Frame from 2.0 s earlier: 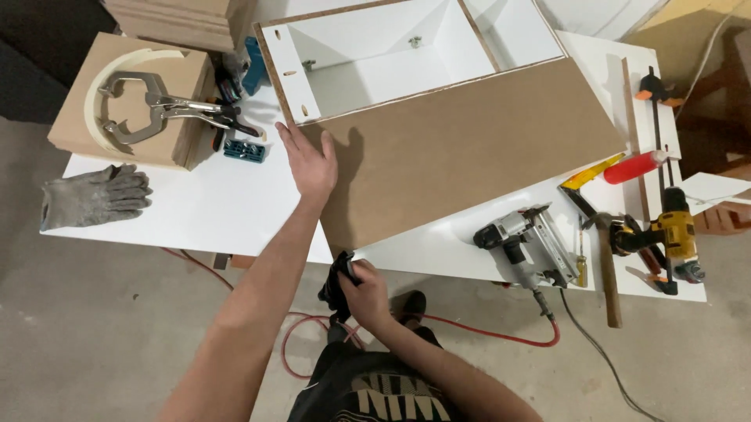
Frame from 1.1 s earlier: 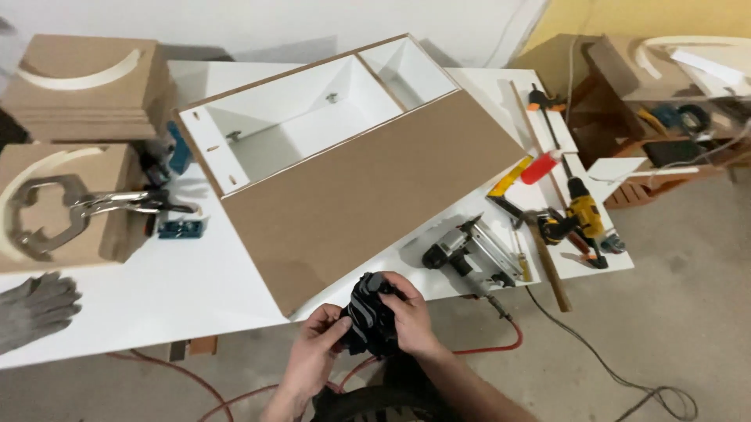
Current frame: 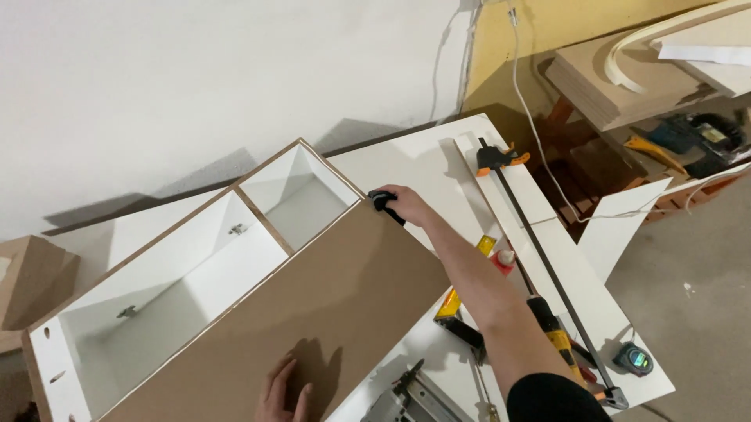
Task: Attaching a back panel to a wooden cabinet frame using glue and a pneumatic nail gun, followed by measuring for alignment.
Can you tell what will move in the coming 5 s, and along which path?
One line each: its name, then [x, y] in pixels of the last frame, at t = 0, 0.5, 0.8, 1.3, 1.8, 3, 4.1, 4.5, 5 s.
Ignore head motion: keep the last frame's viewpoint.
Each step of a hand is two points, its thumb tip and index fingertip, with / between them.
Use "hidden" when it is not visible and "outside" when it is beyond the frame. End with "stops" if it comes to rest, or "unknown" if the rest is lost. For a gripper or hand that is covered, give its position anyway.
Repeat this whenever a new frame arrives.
black cloth rag: [386, 205] [461, 266] [473, 285] outside outside outside outside outside [606, 277]
left hand: [308, 386]/[294, 361] [307, 385]/[291, 358] [302, 383]/[291, 358] outside outside outside outside outside unknown
right hand: [393, 201]/[379, 193] [459, 258]/[443, 251] [474, 285]/[446, 270] outside outside outside outside outside [609, 287]/[617, 270]

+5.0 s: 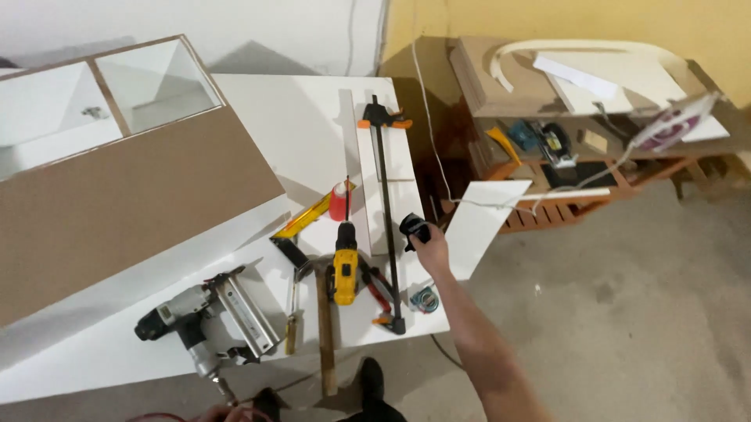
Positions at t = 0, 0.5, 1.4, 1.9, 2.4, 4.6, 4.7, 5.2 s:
tape measure with yellow blade: [425, 300] [425, 300] outside outside outside [11, 218] [13, 217] [5, 233]
grey pneumatic nail gun: [202, 316] [202, 316] [202, 316] [202, 316] [202, 316] hidden [188, 164] [102, 35]
right hand: [411, 237]/[427, 227] [430, 277]/[427, 271] outside [269, 260]/[273, 264] [245, 125]/[246, 130] unknown

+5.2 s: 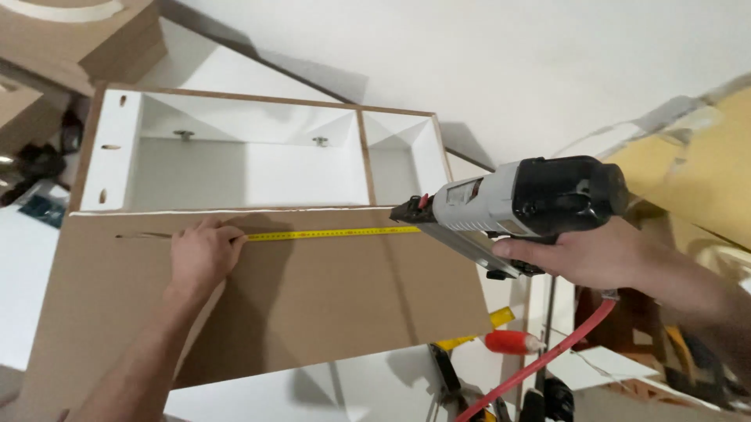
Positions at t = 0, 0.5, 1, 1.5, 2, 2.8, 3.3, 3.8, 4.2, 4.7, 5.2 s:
tape measure with yellow blade: [221, 243] [217, 248] [217, 246] [217, 245] [218, 245] [231, 286] [220, 306] [218, 301] stops
grey pneumatic nail gun: [505, 209] [389, 214] [384, 219] [384, 219] [386, 215] [499, 363] [492, 420] [464, 300] [402, 256] [385, 251] [379, 249]
left hand: [240, 238]/[239, 236] [241, 241]/[239, 241] [238, 239]/[240, 242] [234, 237]/[238, 243] [238, 237]/[241, 241] [249, 284]/[249, 286] [234, 302]/[229, 303] [238, 296]/[236, 293] [234, 289]/[235, 289] stops
right hand: [499, 249]/[497, 215] [398, 239]/[427, 238] [391, 238]/[410, 237] [389, 239]/[395, 227] [389, 234]/[393, 221] outside/[510, 396] outside/[506, 407] [499, 334]/[476, 311] [419, 278]/[430, 274] [397, 273]/[414, 268] [389, 268]/[415, 266]

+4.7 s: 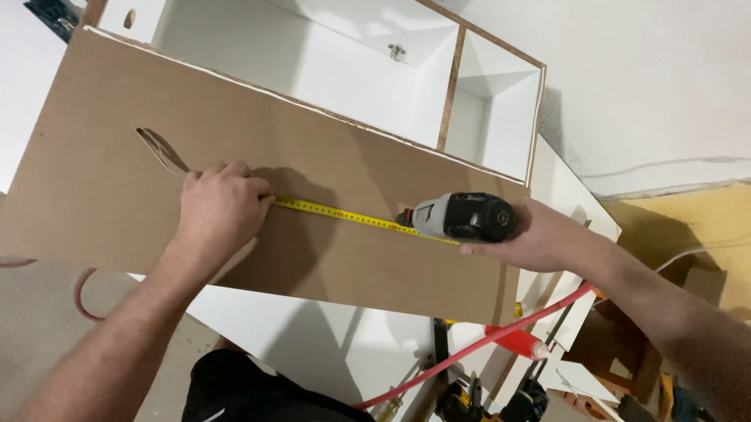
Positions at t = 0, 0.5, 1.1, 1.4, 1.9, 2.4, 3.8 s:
tape measure with yellow blade: [244, 197] [243, 198] [240, 211] [211, 249] [212, 252] [230, 256] [233, 236]
grey pneumatic nail gun: [458, 218] [452, 214] [553, 302] outside outside [500, 323] [451, 272]
left hand: [263, 195]/[263, 195] [261, 196]/[263, 196] [267, 213]/[264, 207] [237, 250]/[232, 245] [234, 253]/[230, 251] [250, 252]/[250, 252] [250, 232]/[256, 236]
right hand: [465, 249]/[481, 249] [456, 240]/[486, 248] [554, 346]/[549, 314] outside outside [534, 379]/[525, 353] [458, 310]/[465, 290]

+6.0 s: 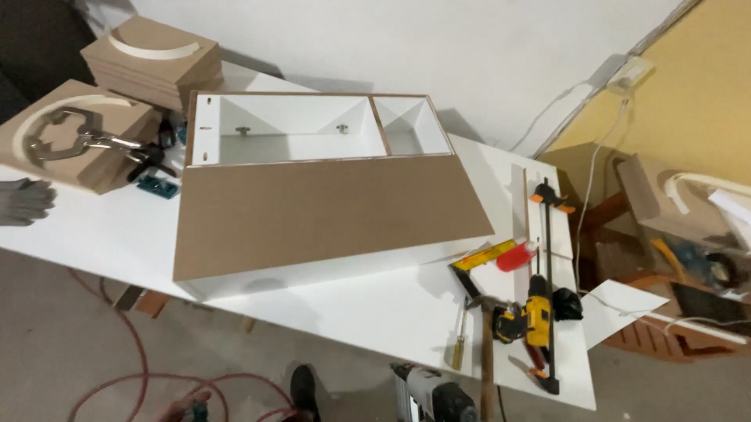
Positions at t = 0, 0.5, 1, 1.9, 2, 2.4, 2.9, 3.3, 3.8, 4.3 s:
tape measure with yellow blade: hidden [106, 313] [94, 230] [76, 227] [76, 227] [76, 227] [76, 227] [76, 227] [76, 227] hidden
grey pneumatic nail gun: hidden hidden hidden [81, 207] [99, 205] [103, 203] [116, 206] [93, 201] stops

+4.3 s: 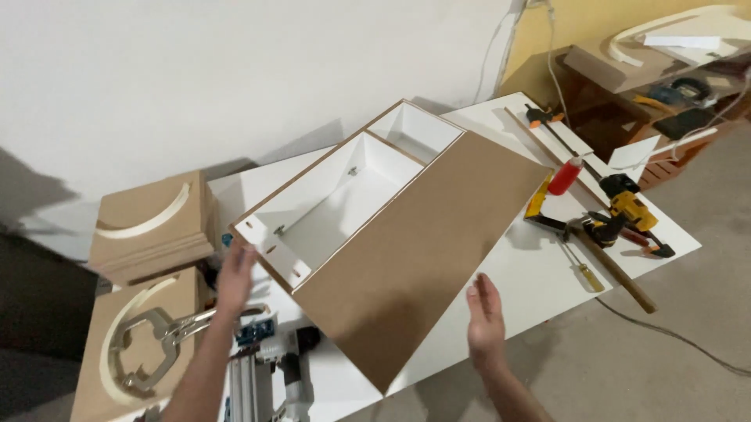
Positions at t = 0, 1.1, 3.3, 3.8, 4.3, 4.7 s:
white cabinet with brown back panel: [385, 229] [384, 220] [459, 201] stops
left hand: [252, 245]/[243, 239] [232, 227]/[228, 245] unknown
right hand: [469, 294]/[476, 281] [482, 247]/[483, 240] [645, 201]/[630, 197] [628, 240]/[624, 257] unknown

